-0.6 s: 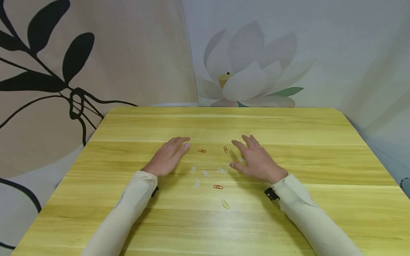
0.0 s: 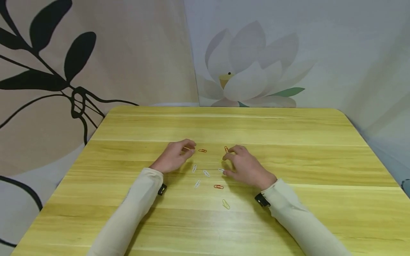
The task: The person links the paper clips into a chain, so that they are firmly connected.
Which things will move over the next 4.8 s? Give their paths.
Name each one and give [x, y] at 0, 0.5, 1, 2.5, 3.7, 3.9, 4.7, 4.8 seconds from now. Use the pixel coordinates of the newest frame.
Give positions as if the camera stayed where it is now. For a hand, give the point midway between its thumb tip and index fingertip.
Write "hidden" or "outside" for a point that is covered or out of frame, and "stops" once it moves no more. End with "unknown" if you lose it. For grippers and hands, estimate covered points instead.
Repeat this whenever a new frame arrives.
white paper clip: [194, 168] [195, 168] hidden [203, 162] [207, 165] stops
white paper clip: [222, 170] [222, 170] [222, 170] [222, 170] [219, 169] [219, 169] [213, 165] [213, 165]
left hand: [192, 149] [191, 169] [191, 170] [198, 162] [204, 164] stops
right hand: [220, 167] [217, 169] [218, 167] [219, 172] [220, 173] [219, 171] [209, 163] [209, 163]

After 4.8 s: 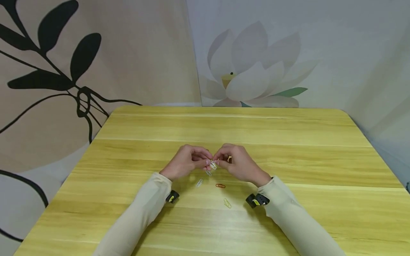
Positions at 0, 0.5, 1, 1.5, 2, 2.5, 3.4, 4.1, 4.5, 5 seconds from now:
white paper clip: [215, 164] [215, 163] [215, 162] [214, 161] [213, 160] [213, 159] [216, 153] [213, 156] stops
right hand: [211, 162] [211, 161] [211, 162] [212, 162] [211, 161] [211, 160] [215, 154] [211, 175] [216, 186] [217, 189]

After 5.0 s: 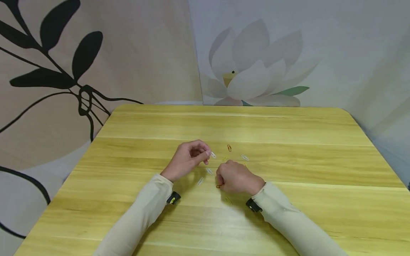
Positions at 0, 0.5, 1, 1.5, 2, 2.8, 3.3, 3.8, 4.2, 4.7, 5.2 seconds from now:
white paper clip: [213, 155] [214, 155] [216, 158] [216, 160] [217, 161] [215, 159] [212, 158] [211, 157] [212, 156] [214, 161] [210, 163]
red paper clip: [218, 186] [220, 177] [221, 168] [222, 159] [220, 157] [218, 155] stops
left hand: [207, 154] [208, 155] [209, 157] [211, 158] [211, 159] [210, 157] [207, 156] [206, 154] [209, 155] [210, 157] [211, 160]
right hand: [218, 188] [221, 185] [216, 177] [219, 160] [217, 157] [215, 156] stops

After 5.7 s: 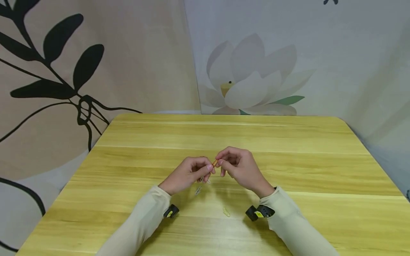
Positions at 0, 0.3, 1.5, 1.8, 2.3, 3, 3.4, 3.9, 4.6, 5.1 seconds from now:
red paper clip: [215, 164] [215, 165] [214, 165] [214, 164] [207, 163] stops
left hand: [209, 171] [211, 172] [211, 169] [211, 168] [204, 167] stops
right hand: [213, 161] [212, 162] [212, 167] [214, 167] [206, 168] [209, 179] [209, 178] [204, 181] [212, 182] [213, 181]

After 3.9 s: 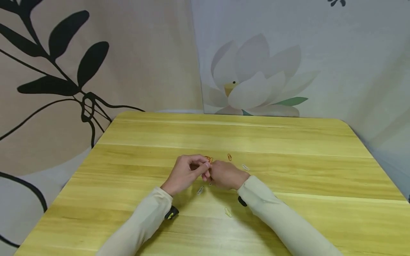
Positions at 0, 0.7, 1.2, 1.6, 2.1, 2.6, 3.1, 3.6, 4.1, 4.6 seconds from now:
white paper clip: [213, 181] [217, 183] [217, 184] [216, 185] [217, 185] [217, 167] [216, 159] stops
right hand: [207, 181] [215, 182] [216, 181] [215, 181] [216, 184] [212, 169] [213, 162] stops

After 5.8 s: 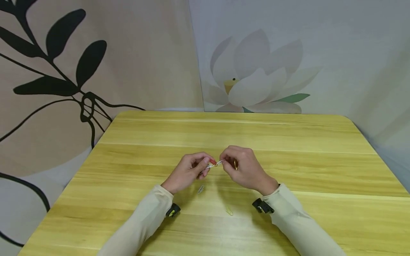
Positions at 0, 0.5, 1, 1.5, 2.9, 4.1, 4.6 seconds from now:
left hand: [209, 162] [211, 165] [213, 170] [216, 171] [213, 166] [208, 165] [208, 166]
right hand: [218, 161] [220, 160] [225, 159] [219, 164] [218, 168] [236, 173] [241, 170]

